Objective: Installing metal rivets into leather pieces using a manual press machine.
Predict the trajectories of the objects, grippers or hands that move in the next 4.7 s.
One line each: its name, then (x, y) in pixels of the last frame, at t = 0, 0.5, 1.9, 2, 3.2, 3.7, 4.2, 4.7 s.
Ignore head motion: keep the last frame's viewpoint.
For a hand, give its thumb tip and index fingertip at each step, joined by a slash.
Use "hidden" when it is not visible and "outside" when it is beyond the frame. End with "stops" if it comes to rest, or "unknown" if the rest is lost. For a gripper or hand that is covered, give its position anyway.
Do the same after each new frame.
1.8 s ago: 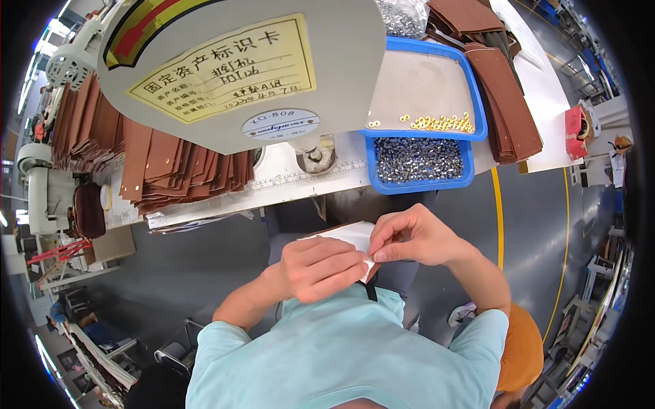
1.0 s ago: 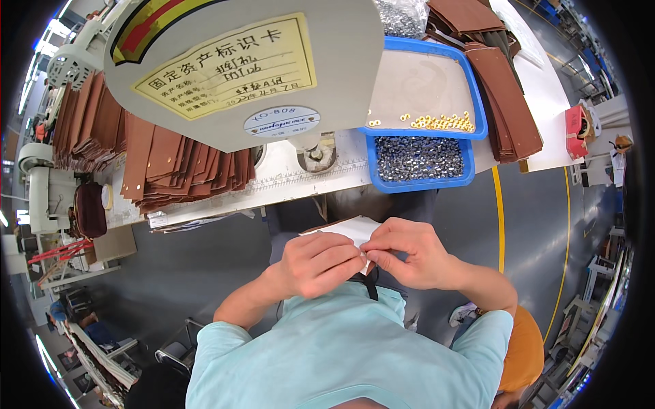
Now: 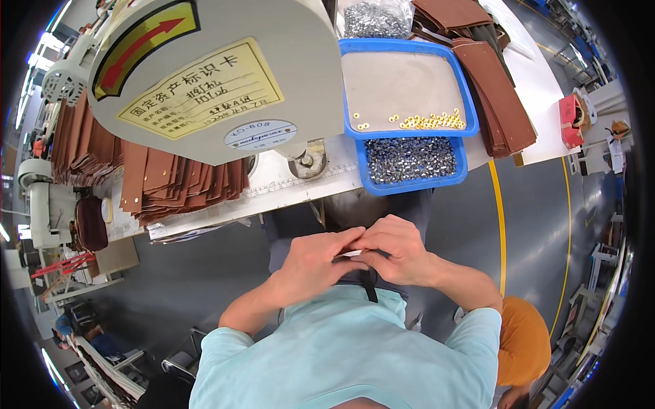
brown leather panel with white backing: (351, 254) (308, 245) (136, 164) stops
brown leather panel with white backing: (499, 93) (499, 93) (499, 93) (495, 86) (363, 242) (351, 235) (347, 227) (356, 247)
left hand: (362, 265)/(362, 231) (262, 225)/(269, 211) (245, 221)/(247, 225) (283, 231)/(283, 233) (351, 218)/(357, 202) (336, 209)/(346, 198) (332, 206)/(341, 191) (357, 219)/(364, 203)
right hand: (361, 257)/(357, 243) (396, 228)/(391, 222) (502, 110)/(519, 92) (496, 110)/(519, 88) (398, 142)/(395, 131) (359, 114)/(354, 109) (365, 155)/(362, 147) (365, 214)/(366, 202)

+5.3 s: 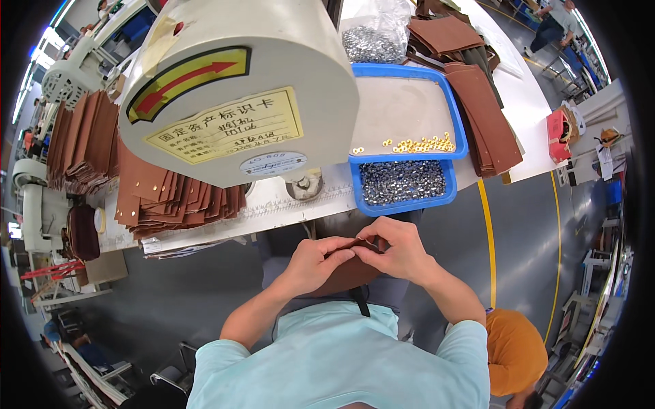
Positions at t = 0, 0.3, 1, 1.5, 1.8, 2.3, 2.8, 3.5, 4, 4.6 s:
brown leather panel with white backing: (350, 269) (351, 270) (356, 268) (331, 253) (335, 259) (340, 261) (359, 275) (361, 276) (354, 283) (375, 280)
small gold rivet: hidden hidden (354, 245) hidden hidden hidden (360, 269) hidden hidden hidden
left hand: (350, 252)/(356, 241) (346, 257)/(349, 248) (349, 260)/(351, 247) (354, 279)/(354, 271) (348, 290)/(352, 283) (351, 292)/(352, 285) (354, 276)/(353, 262) (352, 284)/(361, 275) (356, 309)/(358, 304) (343, 294)/(354, 287)
right hand: (358, 247)/(363, 236) (354, 255)/(360, 243) (361, 258)/(360, 245) (375, 276)/(369, 267) (375, 289)/(368, 282) (378, 292)/(370, 286) (370, 275)/(371, 266) (373, 287)/(373, 279) (372, 307)/(375, 300) (398, 186)/(394, 176)

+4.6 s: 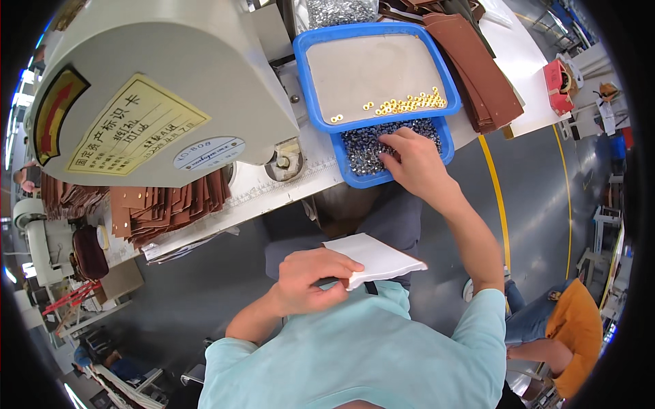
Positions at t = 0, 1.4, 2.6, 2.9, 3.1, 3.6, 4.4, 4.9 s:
brown leather panel with white backing: (372, 259) (329, 248) (352, 261) (357, 262) (351, 254) (357, 243) (343, 249) (338, 245)
small gold rivet: hidden hidden hidden hidden (356, 253) (341, 261) (318, 272) (321, 264)
left hand: (339, 276)/(348, 269) (352, 280)/(353, 280) (363, 271)/(362, 246) (369, 278)/(366, 250) (360, 265)/(358, 232) (334, 243)/(337, 232) (337, 240)/(338, 212) (334, 229)/(341, 214)
right hand: (388, 152)/(383, 141) (363, 276)/(356, 271) (365, 269)/(363, 260) (372, 265)/(365, 259) (368, 261)/(358, 241) (379, 225)/(371, 196) (368, 107)/(365, 103) (353, 217)/(352, 211)

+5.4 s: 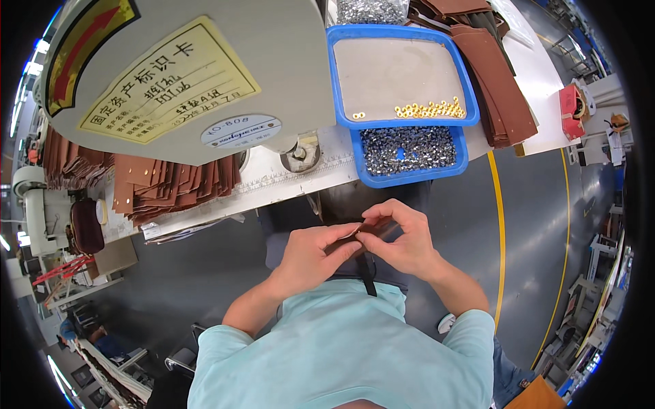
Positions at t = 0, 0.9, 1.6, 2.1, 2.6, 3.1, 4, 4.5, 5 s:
brown leather panel with white backing: (356, 235) (355, 242) (359, 235) (355, 246) (356, 262) (360, 268) (363, 266) (360, 252) (360, 255)
left hand: (355, 244)/(358, 224) (345, 251)/(349, 242) (344, 262)/(348, 265) (343, 266)/(354, 265) (349, 274)/(354, 269) (350, 278)/(351, 272) (351, 267)/(355, 264) (361, 270)/(360, 247) (360, 262)/(355, 248)
right hand: (364, 232)/(364, 218) (369, 214)/(365, 203) (389, 150)/(388, 144) (372, 224)/(367, 220) (367, 267)/(360, 265) (370, 268)/(363, 269) (366, 278)/(361, 263) (376, 256)/(364, 253) (371, 252)/(366, 247)

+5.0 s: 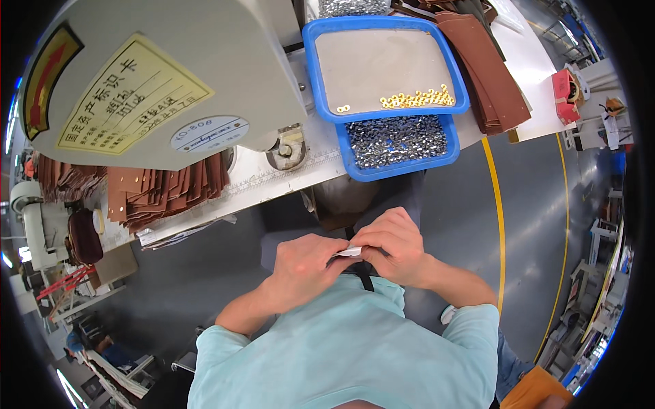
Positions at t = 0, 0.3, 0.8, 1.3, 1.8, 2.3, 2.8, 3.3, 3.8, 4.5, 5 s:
brown leather panel with white backing: (352, 251) (358, 248) (357, 263) (341, 247) (358, 242) (331, 227) (342, 225) (344, 214) (350, 237) (357, 235) (359, 241)
small gold rivet: hidden hidden hidden hidden (354, 288) (328, 278) hidden hidden hidden hidden hidden
small gold rivet: hidden hidden hidden hidden (318, 287) (291, 279) (300, 268) hidden hidden hidden hidden
left hand: (353, 258)/(347, 244) (345, 263)/(348, 256) (365, 296)/(356, 265) (307, 254)/(300, 234) (348, 239)/(351, 228) (310, 200)/(319, 189) (325, 198)/(333, 192) (324, 191)/(330, 180) (342, 207)/(352, 198) (352, 227)/(357, 209) (350, 236)/(352, 219)
right hand: (364, 247)/(358, 242) (359, 261)/(357, 248) (361, 277)/(363, 268) (386, 249)/(383, 233) (352, 149)/(352, 136) (359, 99)/(359, 96) (368, 87)/(368, 86) (362, 149)/(365, 141) (359, 212)/(357, 206) (362, 220)/(366, 206) (366, 178)/(364, 171)

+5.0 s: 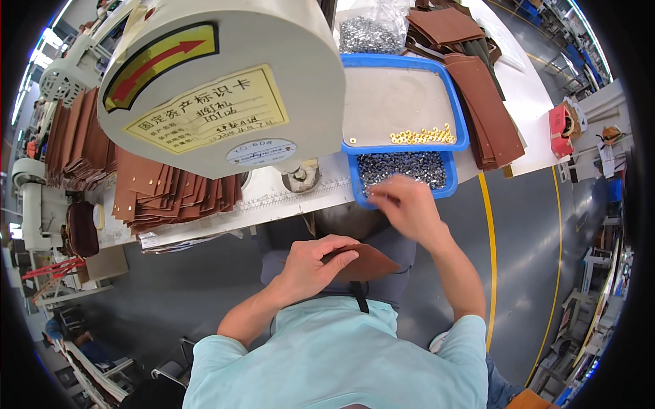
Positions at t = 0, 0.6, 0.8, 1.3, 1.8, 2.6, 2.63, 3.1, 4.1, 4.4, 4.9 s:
brown leather panel with white backing: (361, 263) (352, 252) (353, 247) (362, 269) (361, 272) (348, 266) (349, 265) (352, 268) (351, 273) (354, 273) (339, 241)
small gold rivet: hidden (356, 260) (357, 263) hidden hidden hidden hidden hidden hidden (342, 258) hidden
left hand: (353, 257)/(356, 242) (347, 265)/(349, 263) (346, 264)/(349, 264) (348, 268)/(354, 266) (353, 273)/(353, 265) (354, 273)/(356, 257) (355, 272)/(357, 254) (362, 283)/(360, 256) (357, 293)/(350, 270) (349, 274)/(343, 255) (326, 246)/(325, 208)
right hand: (371, 206)/(370, 199) (372, 178)/(371, 175) (380, 175)/(380, 171) (369, 259)/(363, 246) (366, 264)/(357, 254) (358, 275)/(356, 257) (358, 273)/(357, 257) (366, 266)/(368, 268) (349, 281)/(361, 272) (354, 237)/(358, 222) (360, 133)/(358, 128)

